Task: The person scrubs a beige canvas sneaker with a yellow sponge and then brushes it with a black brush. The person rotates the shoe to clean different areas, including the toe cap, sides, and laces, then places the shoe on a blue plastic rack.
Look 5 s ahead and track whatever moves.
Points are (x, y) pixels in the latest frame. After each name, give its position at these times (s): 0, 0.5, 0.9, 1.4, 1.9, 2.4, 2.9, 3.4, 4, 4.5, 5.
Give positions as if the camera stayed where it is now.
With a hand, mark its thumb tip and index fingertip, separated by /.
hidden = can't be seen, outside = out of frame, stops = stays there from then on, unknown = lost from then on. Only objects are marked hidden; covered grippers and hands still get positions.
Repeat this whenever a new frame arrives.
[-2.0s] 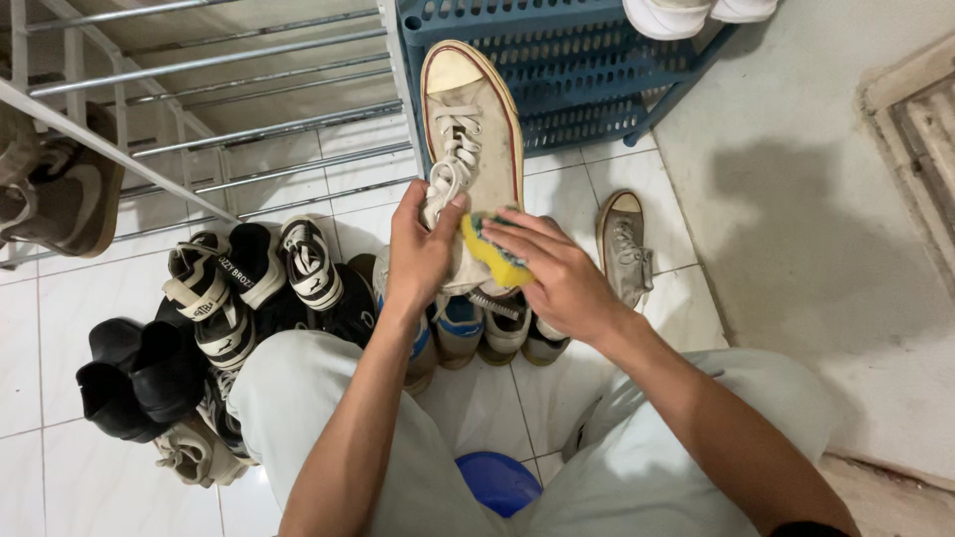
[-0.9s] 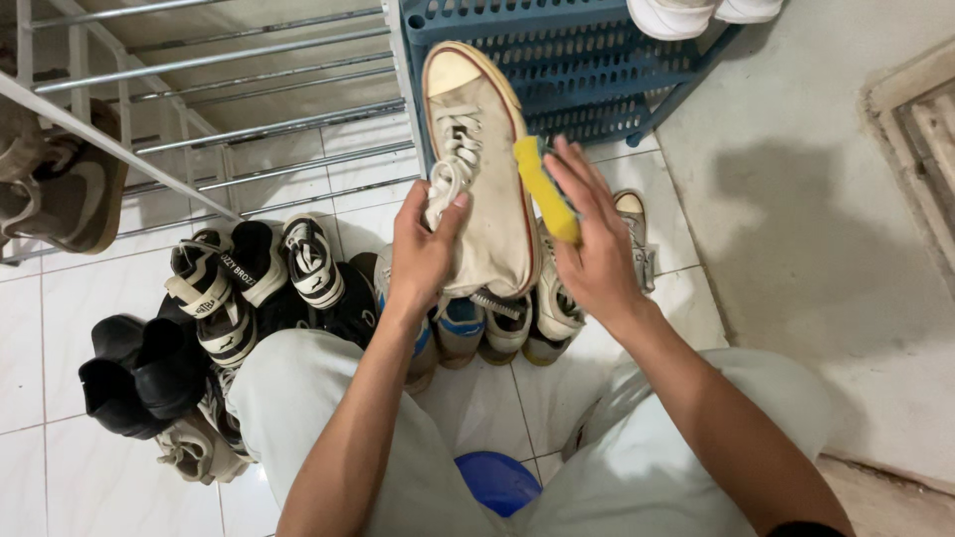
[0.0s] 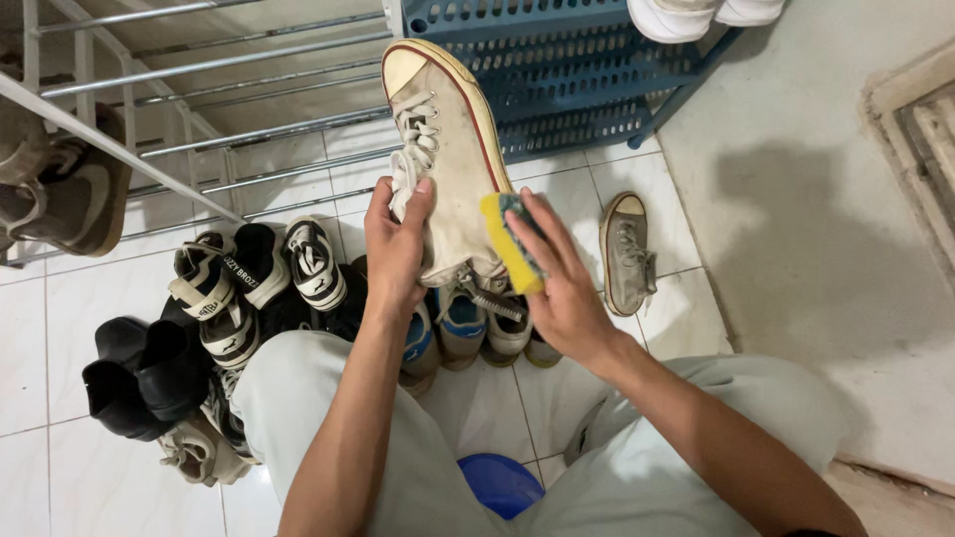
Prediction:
beige canvas high-top sneaker: (451, 164) (453, 168) (463, 178) (480, 187) (496, 250) (499, 241) (498, 242) (493, 232) (491, 218) (494, 249) (504, 257)
yellow sponge with green scouring side: (513, 242) (517, 231) (510, 234) (502, 257) (519, 261) (545, 205) (520, 217) (506, 226) (496, 247) (521, 238) (542, 228)
left hand: (425, 183)/(425, 178) (431, 185)/(430, 182) (453, 192)/(450, 192) (468, 204)/(472, 198) (512, 225)/(500, 206) (474, 216)/(489, 209) (459, 203)/(487, 205) (451, 199)/(480, 199) (451, 200)/(476, 201) (497, 210)/(489, 171) (500, 234)/(495, 211)
right hand: (530, 270)/(509, 210) (527, 256)/(514, 201) (534, 259)/(509, 206) (524, 282)/(489, 228) (527, 267)/(508, 225) (547, 214)/(545, 177) (530, 231)/(522, 187) (526, 250)/(507, 196) (484, 280)/(488, 217) (510, 256)/(512, 215) (529, 250)/(517, 210)

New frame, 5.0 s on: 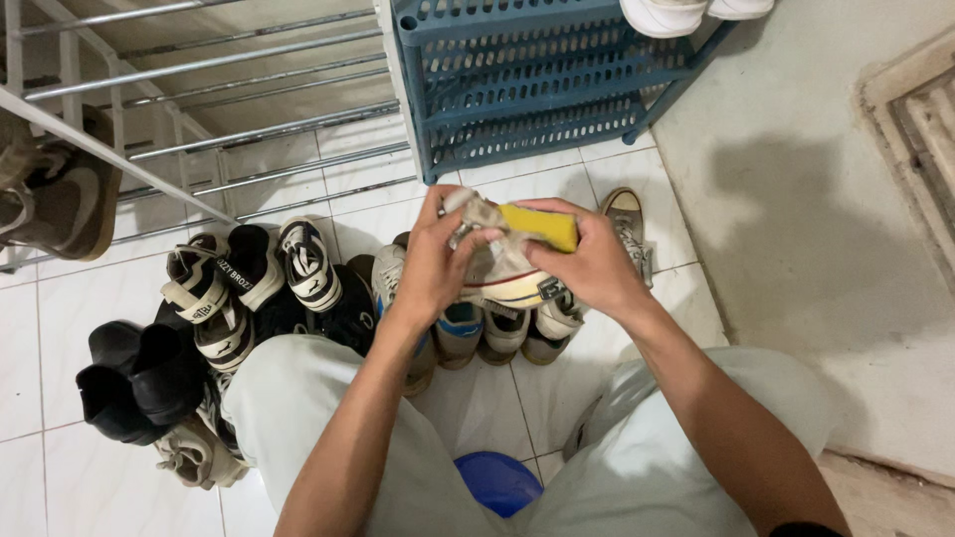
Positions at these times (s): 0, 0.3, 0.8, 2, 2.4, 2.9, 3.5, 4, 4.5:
beige canvas high-top sneaker: (501, 257) (491, 245) (502, 252) (440, 230) (439, 230) (438, 231) (440, 230) (467, 243) (486, 267)
yellow sponge with green scouring side: (539, 227) (518, 238) (551, 214) (490, 270) (490, 276) (485, 280) (492, 276) (519, 229) (564, 196)
left hand: (497, 233)/(492, 210) (475, 215)/(477, 190) (489, 213)/(491, 193) (409, 180)/(428, 200) (403, 181)/(419, 207) (401, 183)/(423, 207) (399, 182)/(421, 204) (434, 187)/(446, 213) (456, 205)/(465, 180)
right hand: (526, 249)/(514, 209) (531, 263)/(504, 205) (562, 223)/(549, 180) (517, 283)/(473, 257) (527, 297)/(472, 266) (510, 296)/(462, 278) (512, 294)/(476, 269) (490, 271)/(517, 193) (537, 248)/(553, 166)

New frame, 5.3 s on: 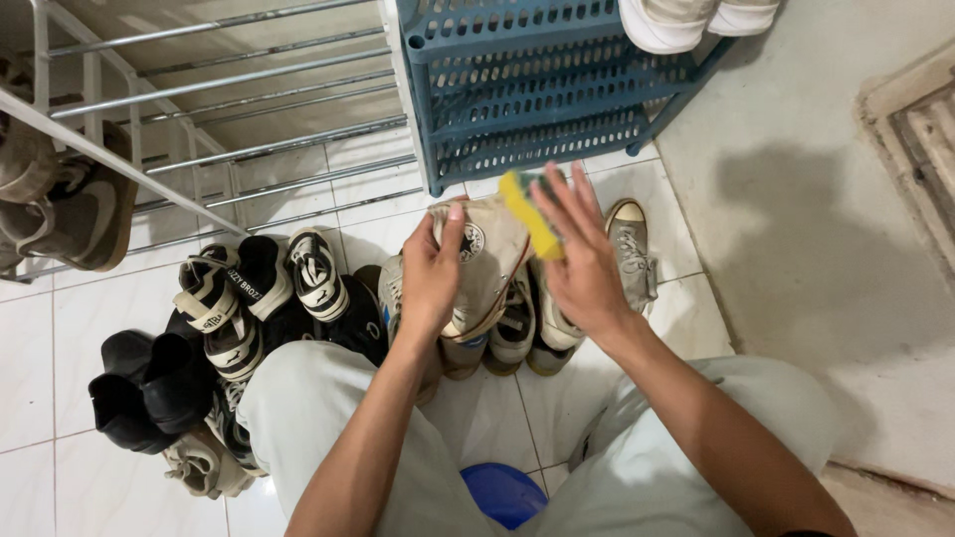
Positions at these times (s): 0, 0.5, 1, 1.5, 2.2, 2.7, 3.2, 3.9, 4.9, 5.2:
beige canvas high-top sneaker: (485, 264) (484, 269) (485, 265) (484, 262) (486, 248) (485, 248) (481, 243) (513, 263) (538, 249) (517, 253)
yellow sponge with green scouring side: (531, 215) (528, 219) (521, 226) (517, 228) (474, 296) (483, 271) (478, 280) (575, 202) (635, 169) (573, 206)
left hand: (456, 212)/(468, 206) (452, 212)/(473, 207) (449, 208)/(470, 200) (448, 205)/(466, 193) (438, 205)/(445, 195) (431, 207)/(444, 196) (417, 200)/(428, 188) (458, 208)/(475, 203) (529, 236)/(526, 216) (505, 231)/(493, 205)
right hand: (553, 246)/(531, 185) (556, 257)/(532, 191) (541, 251)/(524, 198) (543, 263)/(517, 201) (499, 303)/(456, 266) (508, 296)/(469, 246) (515, 301)/(473, 257) (536, 231)/(555, 165) (598, 183)/(611, 139) (555, 235)/(565, 165)

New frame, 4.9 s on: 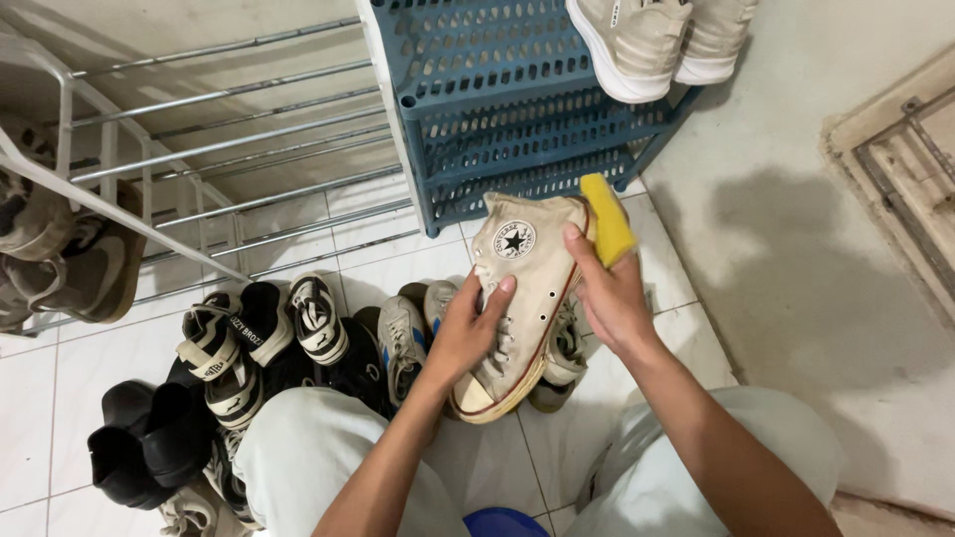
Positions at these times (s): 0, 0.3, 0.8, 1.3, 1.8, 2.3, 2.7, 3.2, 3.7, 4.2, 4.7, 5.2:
beige canvas high-top sneaker: (521, 295) (503, 299) (503, 310) (502, 311) (498, 305) (500, 309) (502, 310) (487, 290) (478, 288) (485, 292) (481, 292) (478, 289)
yellow sponge with green scouring side: (606, 219) (551, 255) (544, 254) (527, 263) (517, 268) (501, 277) (518, 263) (537, 247) (547, 234) (549, 234) (545, 231) (524, 256)
left hand: (511, 283)/(509, 263) (490, 279)/(479, 254) (502, 291)/(495, 290) (490, 288)/(489, 285) (482, 284)/(480, 279) (480, 290)/(479, 279) (488, 289)/(487, 285) (467, 268)/(468, 252) (455, 265)/(462, 255) (462, 265)/(469, 257) (459, 266)/(464, 250) (454, 264)/(462, 257)
right hand: (572, 233)/(582, 192) (536, 281)/(539, 219) (552, 267)/(529, 229) (533, 275)/(516, 245) (535, 280)/(507, 243) (525, 298)/(484, 258) (546, 284)/(505, 244) (558, 275)/(521, 231) (563, 264)/(539, 216) (565, 266)/(552, 205) (566, 265)/(532, 211) (557, 283)/(520, 233)

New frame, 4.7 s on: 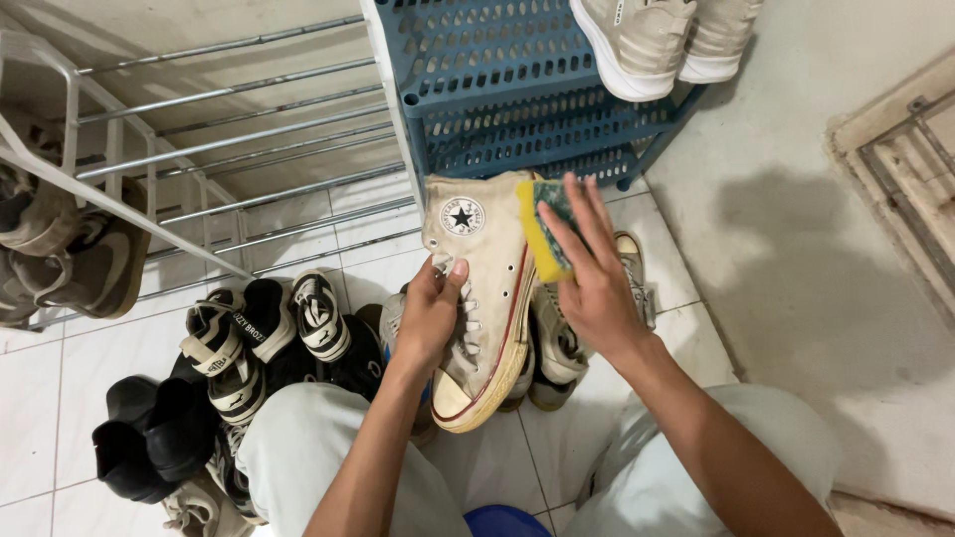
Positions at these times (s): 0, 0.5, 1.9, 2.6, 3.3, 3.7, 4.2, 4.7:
beige canvas high-top sneaker: (485, 291) (482, 287) (457, 268) (489, 287) (494, 298) (478, 285) (454, 264) (486, 257)
yellow sponge with green scouring side: (549, 230) (528, 254) (518, 284) (510, 270) (485, 296) (500, 286) (492, 306) (533, 261)
left hand: (463, 264)/(469, 248) (459, 262)/(466, 256) (428, 249)/(439, 243) (475, 264)/(469, 270) (477, 278)/(483, 267) (456, 257)/(458, 250) (428, 245)/(429, 239) (445, 254)/(430, 238)
right hand: (570, 264)/(536, 210) (561, 282)/(524, 231) (547, 298)/(518, 265) (550, 286)/(507, 258) (517, 317)/(473, 284) (532, 308)/(488, 274) (523, 329)/(476, 290) (518, 285)/(524, 230)

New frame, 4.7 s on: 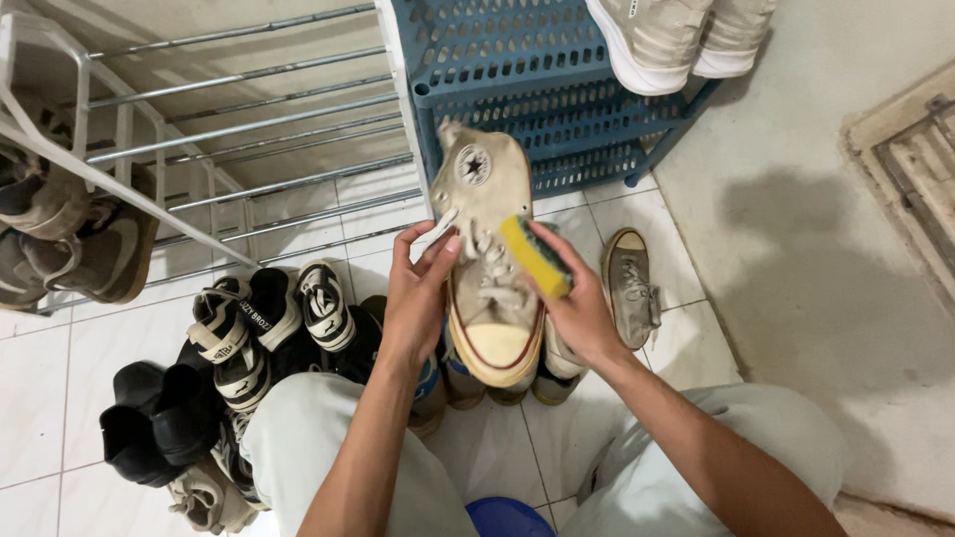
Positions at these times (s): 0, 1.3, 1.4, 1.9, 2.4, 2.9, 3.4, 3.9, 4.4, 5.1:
beige canvas high-top sneaker: (489, 251) (520, 201) (511, 196) (488, 184) (490, 179) (508, 191) (515, 199) (510, 197) (469, 178) (474, 183)
yellow sponge with green scouring side: (537, 255) (553, 238) (536, 264) (525, 274) (524, 270) (511, 289) (522, 269) (526, 261) (489, 308) (504, 277)
left hand: (449, 247)/(434, 230) (485, 270)/(476, 238) (479, 267)/(471, 240) (462, 258)/(455, 231) (465, 259)/(452, 227) (470, 264)/(454, 225) (485, 273)/(468, 233) (479, 268)/(468, 232) (446, 250)/(445, 236) (442, 251)/(449, 247)
right hand: (521, 279)/(528, 224) (561, 268)/(544, 214) (550, 284)/(523, 239) (543, 301)/(515, 249) (534, 290)/(506, 251) (527, 309)/(498, 266) (532, 281)/(512, 237) (539, 281)/(521, 232) (506, 315)/(460, 301) (518, 291)/(490, 259)

